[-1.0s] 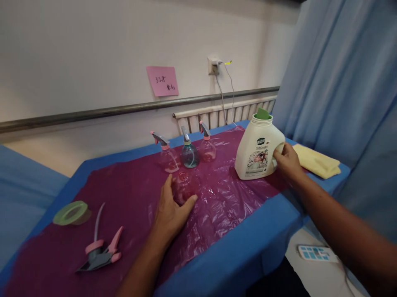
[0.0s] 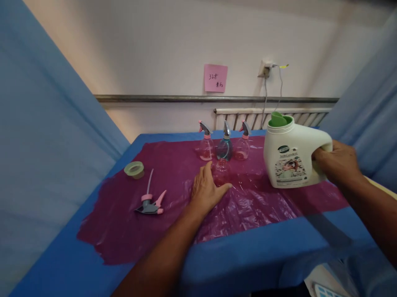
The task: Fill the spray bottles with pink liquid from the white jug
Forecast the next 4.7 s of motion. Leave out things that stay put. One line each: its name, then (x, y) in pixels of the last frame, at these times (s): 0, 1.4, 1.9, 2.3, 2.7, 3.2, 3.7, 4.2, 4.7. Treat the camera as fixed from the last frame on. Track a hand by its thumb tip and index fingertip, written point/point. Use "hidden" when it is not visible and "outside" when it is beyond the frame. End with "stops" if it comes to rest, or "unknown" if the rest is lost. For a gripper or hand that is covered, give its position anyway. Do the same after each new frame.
white detergent jug: (293, 155) (282, 163) (290, 162) (291, 161) (290, 161) (292, 159) (293, 158) stops
left hand: (227, 185)/(212, 163) (222, 186)/(215, 159) (227, 187)/(219, 163) stops
right hand: (312, 151)/(311, 152) (291, 149)/(296, 149) (299, 147)/(304, 146) (297, 144)/(303, 144) (296, 143)/(301, 143) (296, 143)/(303, 141) (297, 141)/(304, 138) (297, 140)/(306, 137) (298, 139)/(308, 136)

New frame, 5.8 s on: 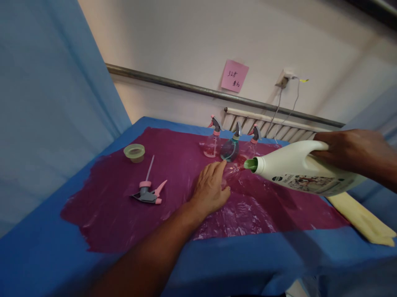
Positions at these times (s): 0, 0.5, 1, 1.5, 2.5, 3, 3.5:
white detergent jug: (303, 168) (303, 168) (303, 168) (303, 167) (303, 167) (302, 167) (285, 173)
right hand: (310, 153)/(321, 151) (311, 152)/(324, 151) (310, 152)/(324, 150) (311, 151)/(325, 150) (309, 151)/(324, 149) (310, 151)/(321, 150) (296, 158)/(299, 161)

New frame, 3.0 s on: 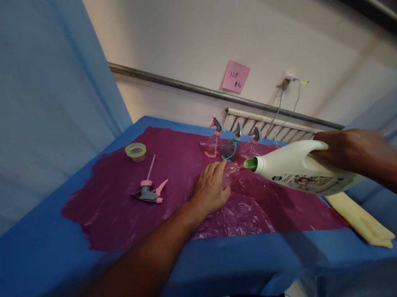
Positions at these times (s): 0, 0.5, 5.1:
white detergent jug: (302, 168) (285, 174) (311, 164)
clear pink spray bottle: (231, 174) (226, 172) (212, 174)
grey and pink spray head: (149, 195) hidden (202, 126)
left hand: (225, 186)/(227, 162) (225, 185)/(223, 158) (220, 182)/(213, 160)
right hand: (310, 152)/(321, 151) (296, 159)/(299, 162) (202, 132)/(195, 124)

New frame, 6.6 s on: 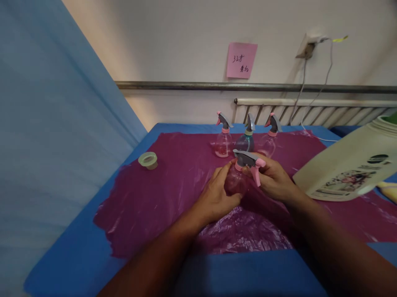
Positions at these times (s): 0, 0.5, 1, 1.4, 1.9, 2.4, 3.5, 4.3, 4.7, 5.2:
right hand: (241, 171)/(236, 162) (237, 170)/(244, 164) (241, 170)/(243, 163) (245, 165)/(241, 158) (240, 169)/(239, 159) (242, 166)/(242, 153) (240, 166)/(246, 148) (249, 171)/(238, 159) (250, 172)/(240, 161) (253, 174)/(242, 166)

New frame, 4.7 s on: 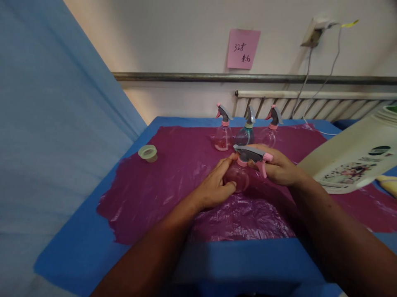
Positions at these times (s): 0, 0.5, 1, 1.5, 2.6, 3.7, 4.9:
clear pink spray bottle: (237, 177) (238, 175) (237, 175) (236, 176) (239, 176) (239, 176) (215, 166)
grey and pink spray head: (252, 156) (249, 156) (242, 158) (240, 155) (241, 150) (241, 151) (204, 142)
left hand: (232, 185)/(239, 154) (246, 186)/(240, 156) (247, 187)/(236, 161) (247, 185)/(243, 159) (246, 185)/(240, 155) (247, 185)/(238, 161) (218, 170)/(212, 154)
right hand: (247, 164)/(238, 153) (250, 166)/(240, 158) (239, 167)/(245, 158) (235, 166)/(238, 157) (239, 163)/(246, 142) (240, 165)/(247, 148) (249, 156)/(245, 148)

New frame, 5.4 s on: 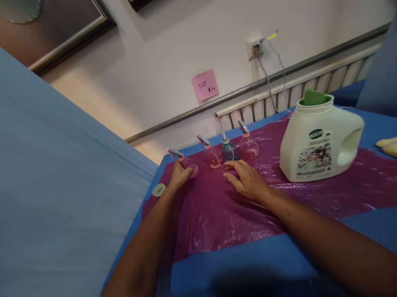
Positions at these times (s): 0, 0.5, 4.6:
right hand: (225, 174)/(223, 167) (224, 177)/(221, 169) outside

